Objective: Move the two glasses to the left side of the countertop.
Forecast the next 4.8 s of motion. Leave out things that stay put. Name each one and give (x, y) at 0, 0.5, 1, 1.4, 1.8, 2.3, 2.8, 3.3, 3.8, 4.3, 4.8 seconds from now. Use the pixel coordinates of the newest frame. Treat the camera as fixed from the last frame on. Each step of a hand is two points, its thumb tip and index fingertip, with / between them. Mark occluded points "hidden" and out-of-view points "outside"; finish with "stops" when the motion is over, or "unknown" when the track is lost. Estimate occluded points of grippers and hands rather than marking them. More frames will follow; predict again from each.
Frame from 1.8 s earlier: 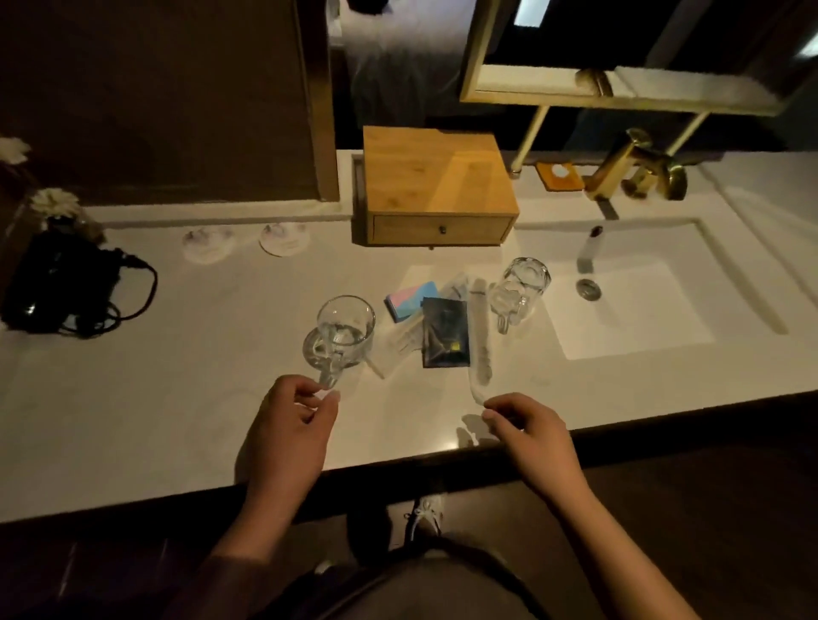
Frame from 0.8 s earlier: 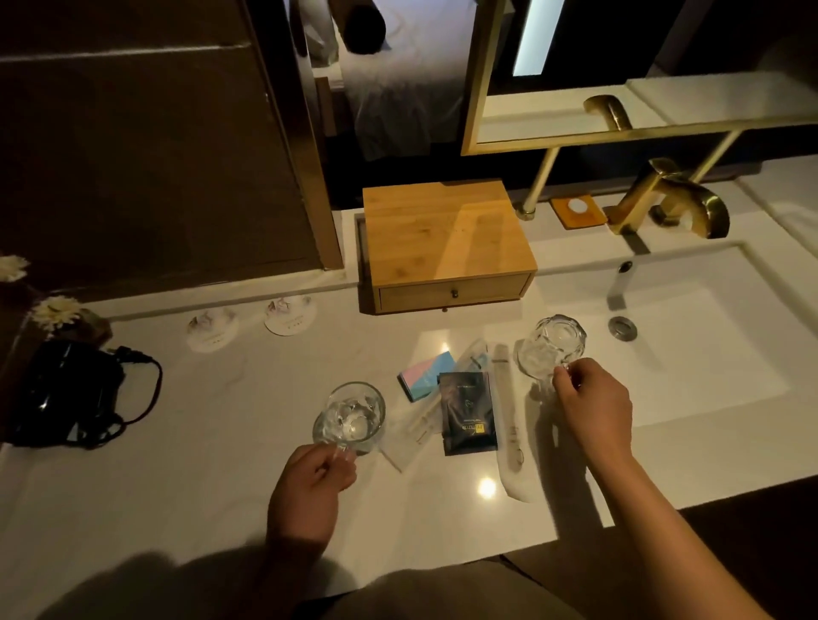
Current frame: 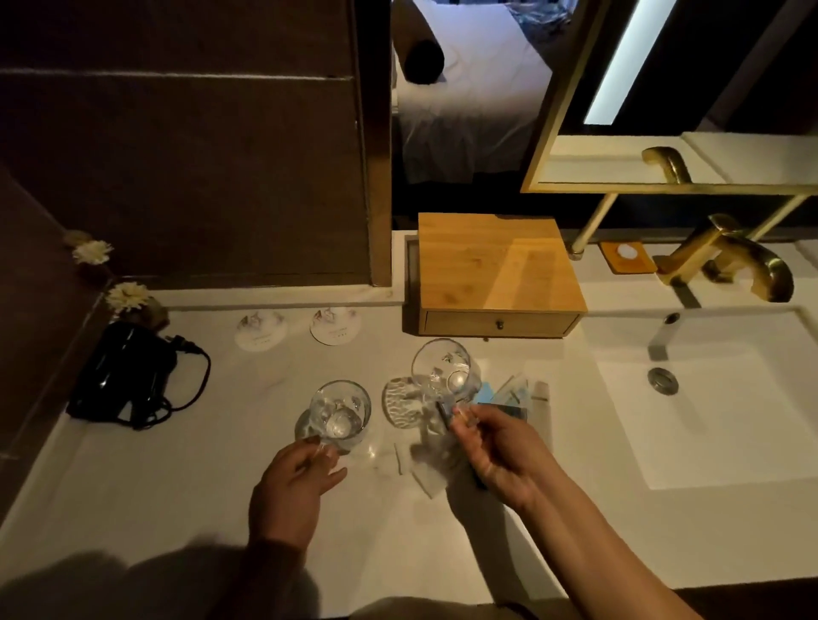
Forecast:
clear glass mug: (340, 414) (319, 421) (316, 418) (317, 420) (313, 419) (312, 419) (278, 390) (236, 328) (239, 310) (247, 311) (248, 311)
clear glass mug: (445, 373) (399, 381) (393, 375) (412, 372) (417, 375) (417, 374) (389, 361) (345, 317) (333, 308) stops
left hand: (330, 455)/(330, 448) (310, 462)/(311, 454) (308, 458)/(310, 452) (312, 461)/(312, 453) (312, 455)/(314, 456) (308, 453)/(311, 462) (262, 417)/(275, 428) (226, 354)/(234, 364) (234, 326)/(237, 335) (238, 330)/(244, 339) (239, 329)/(244, 338)
right hand: (460, 410)/(451, 409) (410, 416)/(412, 414) (403, 411)/(393, 413) (405, 416)/(395, 411) (436, 414)/(427, 417) (420, 400)/(427, 409) (393, 383)/(396, 392) (344, 334)/(347, 346) (331, 324)/(335, 333) (326, 322)/(324, 330) (320, 327)/(324, 337)

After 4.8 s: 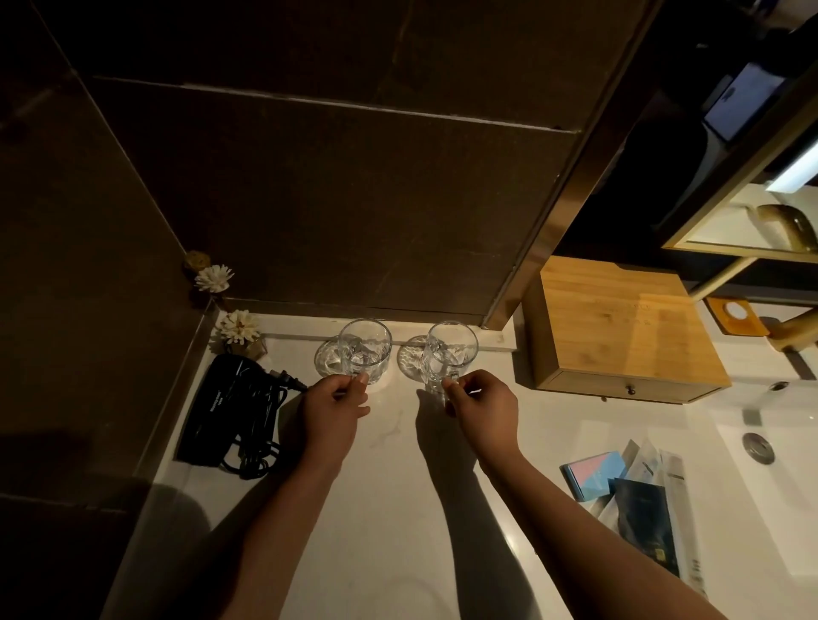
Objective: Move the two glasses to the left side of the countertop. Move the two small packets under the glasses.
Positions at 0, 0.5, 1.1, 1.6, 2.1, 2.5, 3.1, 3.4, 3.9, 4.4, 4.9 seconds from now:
small blue and pink packet: (593, 474) (593, 474) (593, 474) (593, 474) (593, 474) (593, 474) (602, 471) (578, 459) (389, 456) (365, 450) (368, 448)
small black sachet: (644, 523) (644, 523) (644, 523) (644, 523) (644, 523) (644, 523) (691, 519) (684, 497) (508, 456) (470, 438) (459, 450)
left hand: (362, 373)/(364, 382) (369, 376)/(370, 383) (368, 383)/(364, 382) (480, 482)/(484, 474) (634, 558)/(598, 499) (607, 529)/(590, 503) (612, 491)/(587, 453) (590, 480)/(562, 463) (405, 474)/(376, 468) (382, 491)/(356, 434) (373, 487)/(362, 441)
right hand: (448, 378)/(449, 389) (449, 378)/(450, 390) (448, 380)/(450, 390) (611, 484)/(605, 480) (685, 555)/(708, 535) (687, 559)/(706, 534) (707, 541)/(690, 541) (707, 519)/(692, 505) (523, 468)/(512, 457) (459, 463)/(478, 441) (476, 492)/(475, 456)

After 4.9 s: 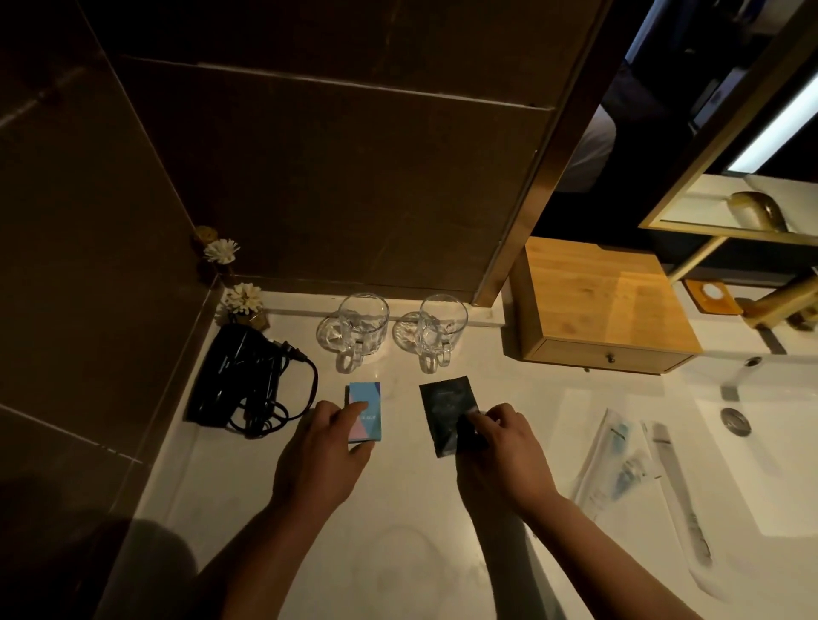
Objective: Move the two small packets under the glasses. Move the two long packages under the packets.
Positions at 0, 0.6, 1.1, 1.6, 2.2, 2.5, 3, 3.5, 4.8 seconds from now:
small blue and pink packet: (364, 412) (360, 399) stops
small black sachet: (450, 414) (432, 403) (433, 396) stops
long translucent toothbrush package: (597, 470) (597, 470) (597, 470) (597, 470) (597, 470) (597, 470) (597, 470) (604, 475) (355, 497)
long translucent toothbrush package: (608, 499) (608, 499) (608, 499) (608, 499) (608, 499) (608, 499) (608, 499) (608, 499) (486, 531)
left hand: (369, 446)/(359, 405) (360, 435)/(357, 399) (361, 432)/(358, 396) (362, 432)/(357, 396) (361, 436)/(348, 395) (373, 458)/(365, 435) (580, 505)/(574, 480) (596, 501)/(581, 483) (362, 516)/(368, 528)
right hand: (465, 449)/(465, 418) (430, 432)/(442, 405) (431, 424)/(445, 397) (435, 425)/(450, 397) (442, 423)/(456, 393) (488, 434)/(492, 415) (680, 514)/(681, 497) (672, 499)/(667, 484) (481, 502)/(485, 489)

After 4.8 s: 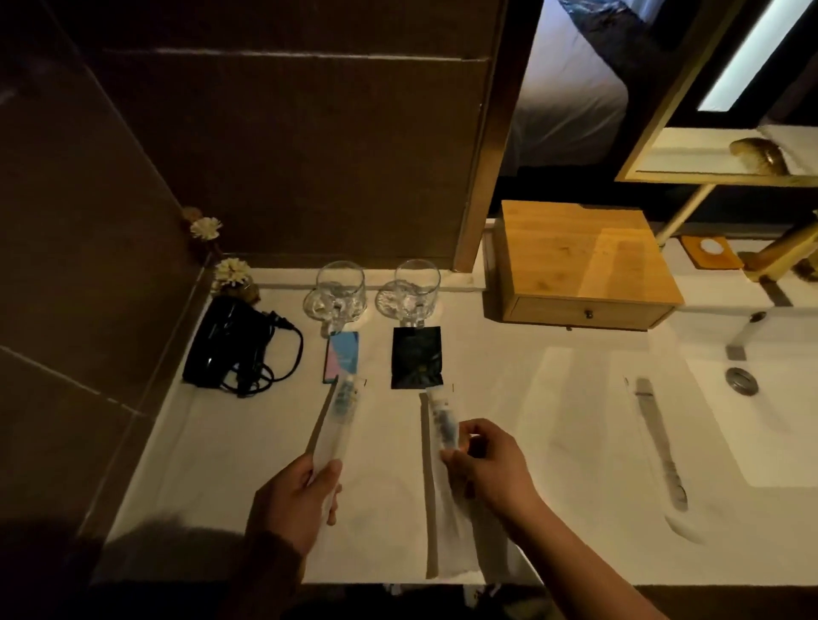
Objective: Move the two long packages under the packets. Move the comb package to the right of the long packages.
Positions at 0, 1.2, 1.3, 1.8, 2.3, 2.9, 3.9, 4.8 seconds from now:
long translucent toothbrush package: (330, 445) (317, 464) (317, 468) (312, 479) stops
long translucent toothbrush package: (450, 473) (429, 480) (427, 482) (428, 483) (401, 472) (380, 472) (376, 471) (376, 479)
left hand: (336, 462)/(341, 472) (329, 495)/(313, 459) (328, 495)/(313, 460) (301, 477)/(292, 439) (310, 501)/(320, 454) (306, 506)/(315, 454) (309, 510)/(315, 457) (288, 453)/(296, 429)
right hand: (446, 447)/(451, 437) (417, 478)/(430, 462) (416, 479)/(430, 460) (415, 479)/(427, 463) (398, 473)/(409, 451) (380, 466)/(377, 456) (372, 461)/(374, 451) (643, 464)/(662, 461)

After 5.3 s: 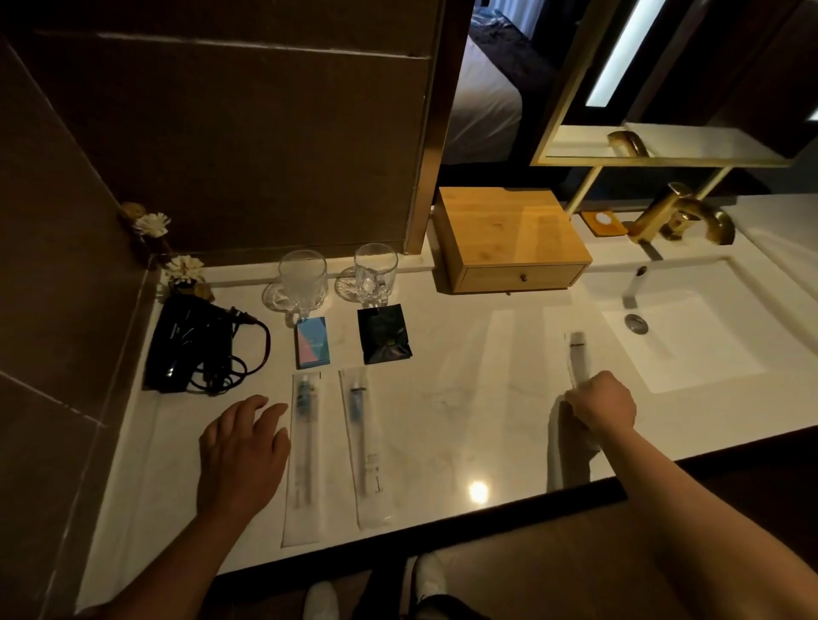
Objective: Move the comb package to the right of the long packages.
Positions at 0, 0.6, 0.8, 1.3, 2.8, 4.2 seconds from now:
comb in translucent package: (583, 384) (477, 420) (469, 413) (437, 420) (418, 424) (428, 432)
left hand: (277, 436)/(277, 417) (278, 436)/(278, 417) (279, 437)/(278, 415) (277, 437)/(278, 416) (277, 436)/(277, 414) (292, 490)/(280, 464)
right hand: (571, 395)/(587, 398) (473, 424)/(464, 423) (461, 422)/(466, 413) (441, 418)/(445, 416) (417, 431)/(423, 418) (432, 434)/(423, 427)

